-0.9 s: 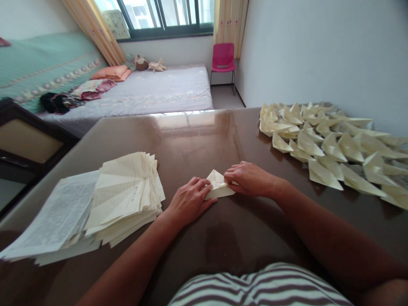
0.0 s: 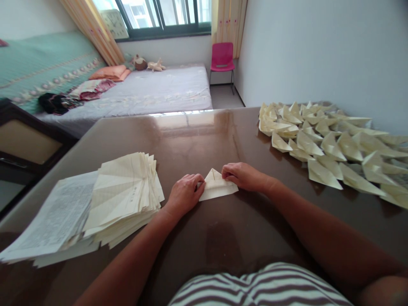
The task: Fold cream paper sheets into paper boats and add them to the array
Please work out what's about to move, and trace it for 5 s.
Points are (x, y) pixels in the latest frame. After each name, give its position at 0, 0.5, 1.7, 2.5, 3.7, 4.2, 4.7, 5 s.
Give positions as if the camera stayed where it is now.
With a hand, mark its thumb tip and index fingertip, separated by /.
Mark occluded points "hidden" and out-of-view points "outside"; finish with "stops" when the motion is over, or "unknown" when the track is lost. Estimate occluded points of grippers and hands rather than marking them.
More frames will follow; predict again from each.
left hand: (204, 184)/(202, 186) (205, 184)/(203, 186) (212, 193)/(221, 185) (213, 196)/(219, 186) (216, 188)/(216, 186) (217, 185)/(217, 166) (214, 182)/(216, 163) (214, 179)/(220, 167)
right hand: (227, 178)/(225, 181) (228, 186)/(229, 183) (229, 181)/(227, 177) (228, 190)/(226, 191) (225, 181)/(229, 179) (226, 180)/(228, 180) (227, 181)/(228, 178) (226, 181)/(225, 180)

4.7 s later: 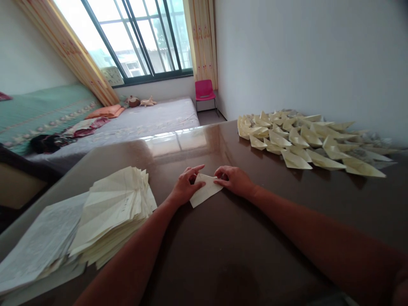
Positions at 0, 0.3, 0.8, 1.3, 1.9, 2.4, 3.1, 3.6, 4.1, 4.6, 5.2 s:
folded cream paper: (206, 189) (208, 186) (211, 189) (208, 179) (216, 191) (220, 190) (221, 189) (222, 190) (223, 193) (212, 171) (213, 170)
left hand: (205, 183)/(204, 166) (204, 180)/(207, 168) (209, 182)/(211, 184) (197, 177)/(198, 171) (210, 182)/(210, 181) (208, 179)/(211, 179) (208, 181)/(213, 180) (210, 183)/(212, 183) (212, 185)/(212, 187) (201, 175)/(201, 177) (207, 180)/(201, 168)
right hand: (216, 181)/(217, 179) (215, 180)/(215, 181) (215, 183)/(215, 185) (220, 178)/(221, 180) (213, 183)/(207, 174) (217, 180)/(212, 174) (217, 179)/(215, 178) (216, 178)/(213, 176) (214, 183)/(214, 185) (223, 160)/(223, 166) (220, 170)/(223, 169)

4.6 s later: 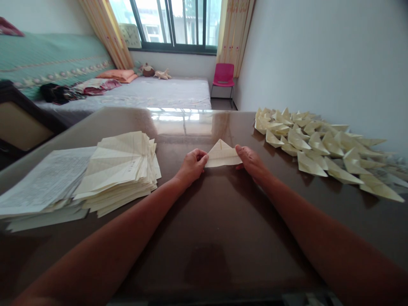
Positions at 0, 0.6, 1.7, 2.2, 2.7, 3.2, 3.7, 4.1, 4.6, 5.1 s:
folded cream paper: (222, 155) (223, 153) (219, 163) stops
left hand: (209, 156)/(208, 159) (214, 162)/(211, 149) (210, 169)/(213, 167) (211, 169)/(216, 172) (208, 161)/(213, 157) (207, 164)/(211, 160) (210, 167)/(219, 164) (215, 173)/(219, 167) (211, 176)/(214, 168) (208, 173)/(210, 169)
right hand: (236, 146)/(233, 153) (231, 154)/(234, 155) (232, 170)/(230, 168) (231, 167)/(230, 170) (230, 161)/(229, 165) (230, 161)/(230, 161) (229, 162)/(230, 161) (227, 169)/(220, 167) (238, 171)/(233, 168) (236, 169)/(234, 168)

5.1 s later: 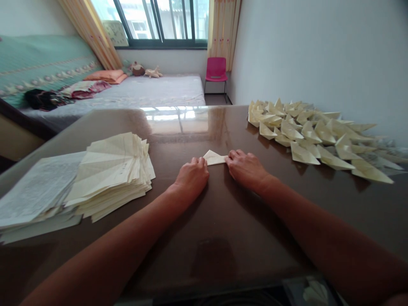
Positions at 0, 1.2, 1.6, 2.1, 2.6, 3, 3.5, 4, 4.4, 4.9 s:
left hand: (202, 170)/(204, 166) (211, 164)/(211, 162) (210, 165)/(213, 161) (213, 165)/(214, 163) (215, 162)/(216, 161) (201, 154)/(202, 148) (198, 150)/(199, 148) (202, 151)/(202, 152) (202, 154)/(203, 156) (205, 153)/(202, 158)
right hand: (230, 164)/(228, 163) (219, 161)/(218, 162) (223, 161)/(219, 160) (217, 162)/(219, 165) (220, 165)/(219, 165) (225, 161)/(225, 163) (226, 160)/(228, 163) (226, 158)/(227, 161) (226, 157)/(229, 162) (223, 153)/(234, 161)

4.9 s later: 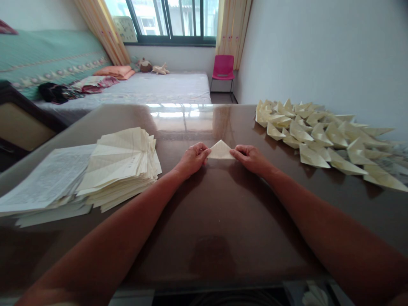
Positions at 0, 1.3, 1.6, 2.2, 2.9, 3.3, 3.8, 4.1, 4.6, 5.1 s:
folded cream paper: (221, 151) (219, 151) (223, 164) (225, 162) (227, 167) (227, 168) (225, 163) (224, 161) stops
left hand: (212, 150)/(208, 156) (215, 153)/(203, 167) (221, 163)/(204, 174) (225, 162)/(220, 156) (225, 157)/(221, 157) (225, 160)/(221, 159) (226, 162)/(222, 158) (226, 165)/(222, 156) (227, 160)/(227, 149) (226, 160)/(231, 149)
right hand: (230, 152)/(240, 160) (226, 161)/(227, 138) (226, 172)/(215, 151) (221, 169)/(219, 152) (223, 165)/(222, 161) (225, 169)/(220, 162) (229, 169)/(222, 162) (230, 166)/(221, 155) (225, 163)/(223, 153) (225, 164)/(223, 152)

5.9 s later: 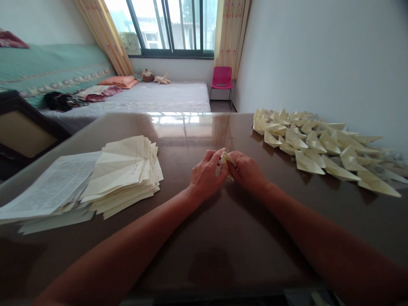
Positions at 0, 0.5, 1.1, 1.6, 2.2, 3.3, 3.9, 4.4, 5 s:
folded cream paper: (225, 162) (224, 168) (224, 174) stops
left hand: (224, 166)/(226, 151) (218, 167)/(226, 158) (214, 173)/(218, 168) (213, 175)/(214, 176) (222, 176)/(226, 168) (218, 177)/(223, 177) (219, 182)/(222, 184) (220, 181)/(219, 184) (219, 177)/(218, 177)
right hand: (227, 163)/(225, 164) (223, 167)/(223, 165) (230, 169)/(226, 164) (234, 176)/(228, 177) (231, 176)/(229, 176) (229, 175)/(223, 180) (236, 184)/(225, 189) (230, 191)/(225, 179) (230, 175)/(227, 176)

